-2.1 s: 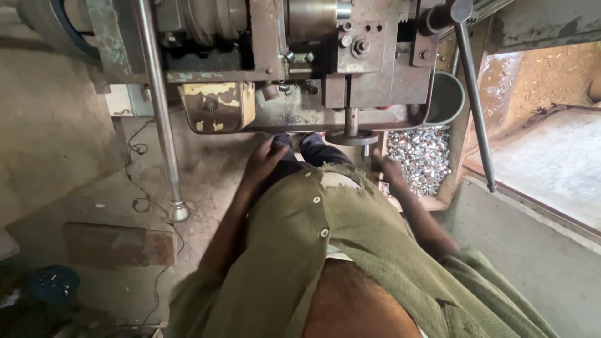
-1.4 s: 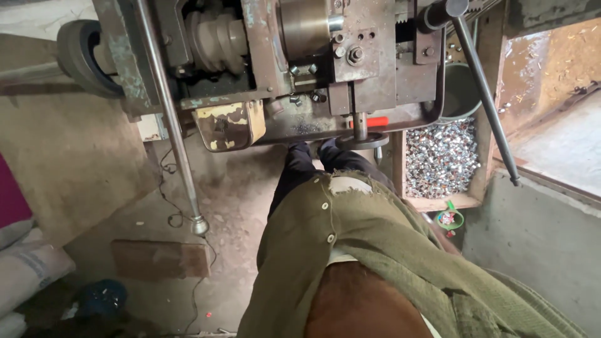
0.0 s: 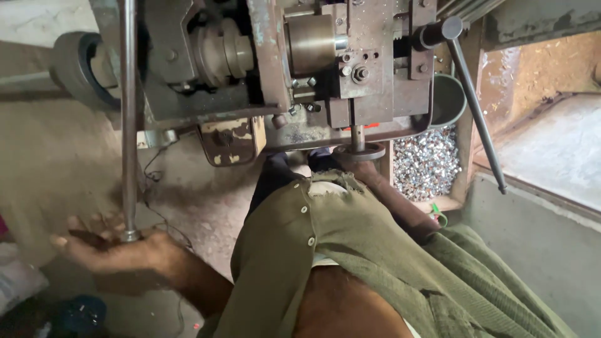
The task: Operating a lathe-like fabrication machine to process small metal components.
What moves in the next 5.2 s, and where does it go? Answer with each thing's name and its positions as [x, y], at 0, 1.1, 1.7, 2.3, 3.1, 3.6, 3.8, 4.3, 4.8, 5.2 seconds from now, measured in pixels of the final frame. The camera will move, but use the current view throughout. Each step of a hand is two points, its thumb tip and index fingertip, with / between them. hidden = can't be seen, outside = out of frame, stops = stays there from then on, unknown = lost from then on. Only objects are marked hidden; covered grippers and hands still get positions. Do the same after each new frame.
long steel lever with knob end: [129, 113] [99, 103] [99, 110] [100, 112] [100, 110] [104, 109] [103, 110] [103, 107] [101, 110] [113, 112]
left hand: [147, 238]/[70, 237] [54, 236]/[24, 234] [57, 248]/[30, 240] [60, 235]/[29, 242] [62, 226]/[29, 254] [61, 246]/[38, 236] [60, 254]/[39, 237] [84, 227]/[38, 232] [66, 252]/[41, 239] [53, 253]/[48, 237]
right hand: [336, 156]/[341, 156] [353, 167]/[349, 171] [374, 166]/[368, 167] [345, 164]/[341, 168] [394, 148]/[367, 158] [399, 146]/[380, 168] [400, 144]/[383, 167] [336, 162]/[343, 166] [338, 165]/[335, 163] [342, 155]/[342, 158]

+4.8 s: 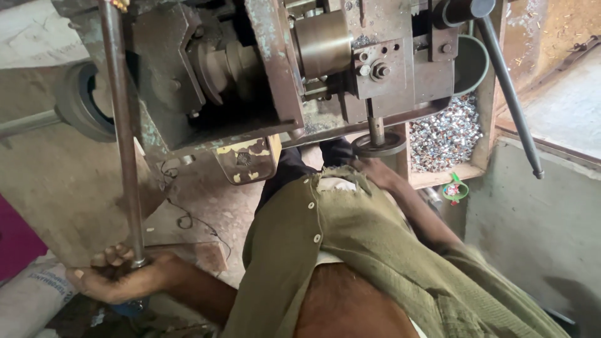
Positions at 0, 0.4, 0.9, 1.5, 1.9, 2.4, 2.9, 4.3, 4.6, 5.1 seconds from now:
left hand: [111, 277]/[87, 266] [99, 277]/[92, 259] [92, 289]/[62, 279] [115, 254]/[77, 277] [106, 265]/[75, 277] [112, 264]/[77, 270] [129, 247]/[100, 276] [107, 249]/[80, 268] [109, 251]/[76, 273] [117, 271]/[84, 273]
right hand: [362, 161]/[358, 158] [365, 151]/[365, 153] [364, 156]/[365, 150] [424, 142]/[402, 165] [427, 137]/[405, 160] [385, 150]/[382, 151] [376, 147]/[369, 147] [421, 141]/[400, 164] [347, 157]/[350, 152] [362, 162]/[358, 155]

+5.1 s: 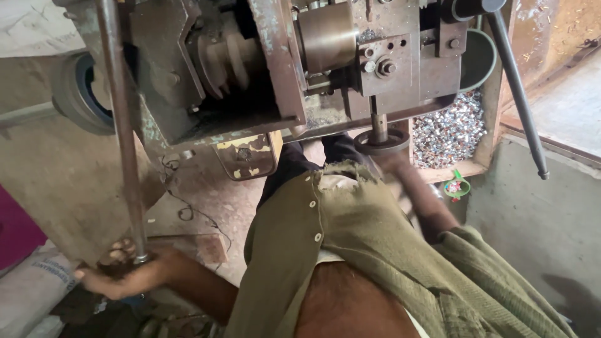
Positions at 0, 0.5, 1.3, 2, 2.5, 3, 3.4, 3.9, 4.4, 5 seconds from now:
left hand: [114, 270]/[81, 272] [103, 263]/[67, 270] [103, 250]/[75, 270] [112, 246]/[81, 266] [116, 248]/[82, 271] [104, 247]/[75, 268] [104, 250]/[76, 268] [113, 260]/[75, 271] [107, 252]/[76, 270] [122, 242]/[90, 277]
right hand: [362, 157]/[359, 149] [387, 156]/[381, 150] [424, 137]/[402, 159] [356, 152]/[364, 149] [354, 151]/[354, 149] [402, 151]/[392, 150] [389, 148]/[379, 151] [427, 137]/[403, 154] [361, 147]/[361, 144] [394, 151]/[391, 138]

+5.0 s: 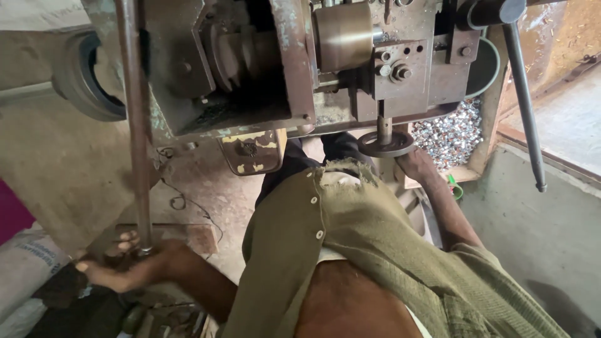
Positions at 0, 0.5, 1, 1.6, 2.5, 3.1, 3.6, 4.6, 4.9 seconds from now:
long steel lever with knob end: [137, 115] [135, 117] [127, 119] stops
left hand: [123, 237]/[90, 271] [108, 240]/[77, 260] [119, 249]/[74, 260] [105, 244]/[78, 259] [112, 246]/[84, 262] [110, 246]/[78, 269] [112, 255]/[73, 264] [113, 247]/[86, 264] [121, 250]/[84, 260]
right hand: [396, 154]/[394, 141] [393, 167]/[392, 152] [412, 147]/[391, 149] [432, 144]/[406, 163] [398, 165]/[391, 160] [366, 164]/[367, 148] [399, 148]/[382, 157] [387, 145]/[383, 153] [395, 143]/[396, 141]

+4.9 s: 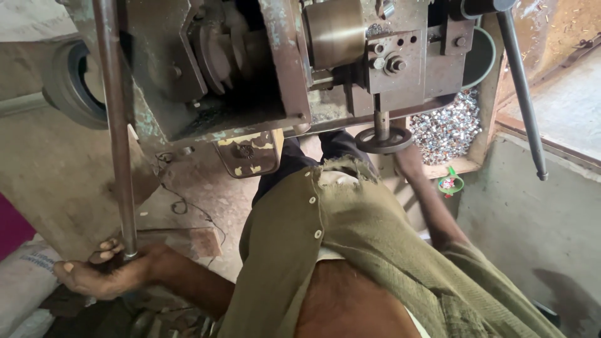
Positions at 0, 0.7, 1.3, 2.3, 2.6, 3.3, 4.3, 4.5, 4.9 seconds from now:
left hand: [113, 252]/[74, 262] [102, 245]/[67, 268] [98, 246]/[69, 268] [106, 253]/[76, 261] [100, 249]/[73, 264] [101, 245]/[70, 265] [93, 251]/[65, 263] [97, 245]/[68, 260] [106, 247]/[76, 266]
right hand: [390, 138]/[392, 136] [362, 158]/[362, 146] [412, 136]/[388, 137] [361, 149]/[361, 147] [399, 149]/[392, 147] [378, 161]/[378, 150] [424, 136]/[396, 143] [427, 133]/[394, 150] [359, 146]/[361, 144]

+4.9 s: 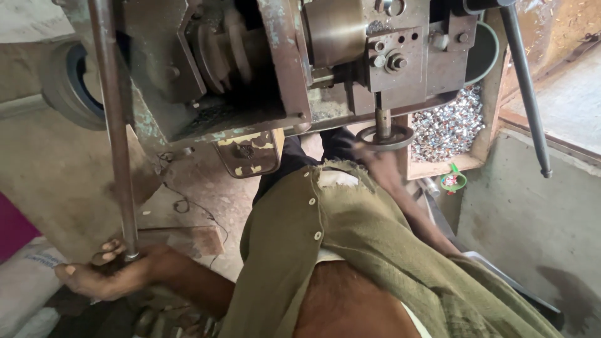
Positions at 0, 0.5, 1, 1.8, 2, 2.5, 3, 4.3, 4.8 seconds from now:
left hand: [106, 248]/[77, 267] [110, 250]/[80, 274] [103, 248]/[72, 274] [103, 247]/[67, 273] [104, 248]/[70, 271] [100, 248]/[70, 270] [117, 247]/[81, 279] [102, 246]/[70, 270] [101, 245]/[71, 265]
right hand: [362, 143]/[364, 140] [357, 152]/[350, 153] [382, 159]/[379, 141] [426, 129]/[394, 133] [429, 128]/[397, 133] [355, 145]/[356, 140] [376, 144]/[360, 139] [430, 127]/[404, 147] [365, 144]/[364, 139]

